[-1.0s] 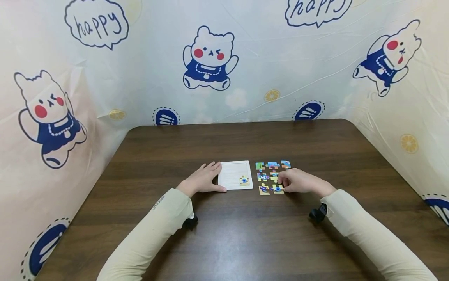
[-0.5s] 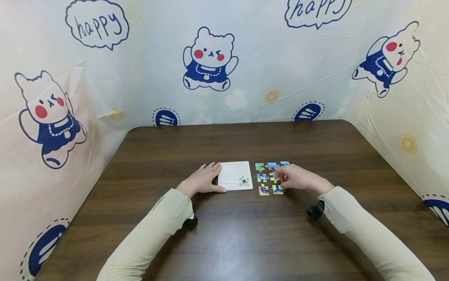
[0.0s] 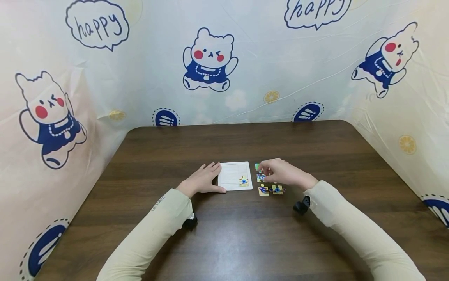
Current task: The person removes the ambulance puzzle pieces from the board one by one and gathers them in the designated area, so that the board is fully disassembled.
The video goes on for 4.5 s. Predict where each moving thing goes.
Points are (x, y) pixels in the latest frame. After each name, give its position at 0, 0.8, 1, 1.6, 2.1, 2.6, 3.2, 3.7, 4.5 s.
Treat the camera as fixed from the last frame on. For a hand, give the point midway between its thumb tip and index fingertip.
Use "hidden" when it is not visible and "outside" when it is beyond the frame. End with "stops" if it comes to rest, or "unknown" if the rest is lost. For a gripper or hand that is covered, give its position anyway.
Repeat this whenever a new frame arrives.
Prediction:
yellow puzzle piece with blue wheel: (243, 182) (243, 182) (243, 182) (244, 181) (244, 179) (245, 180) (256, 177) (271, 177) hidden
right hand: (254, 176) (237, 179) (237, 180) (237, 182) (237, 182) (239, 180) (251, 177) (265, 178) unknown

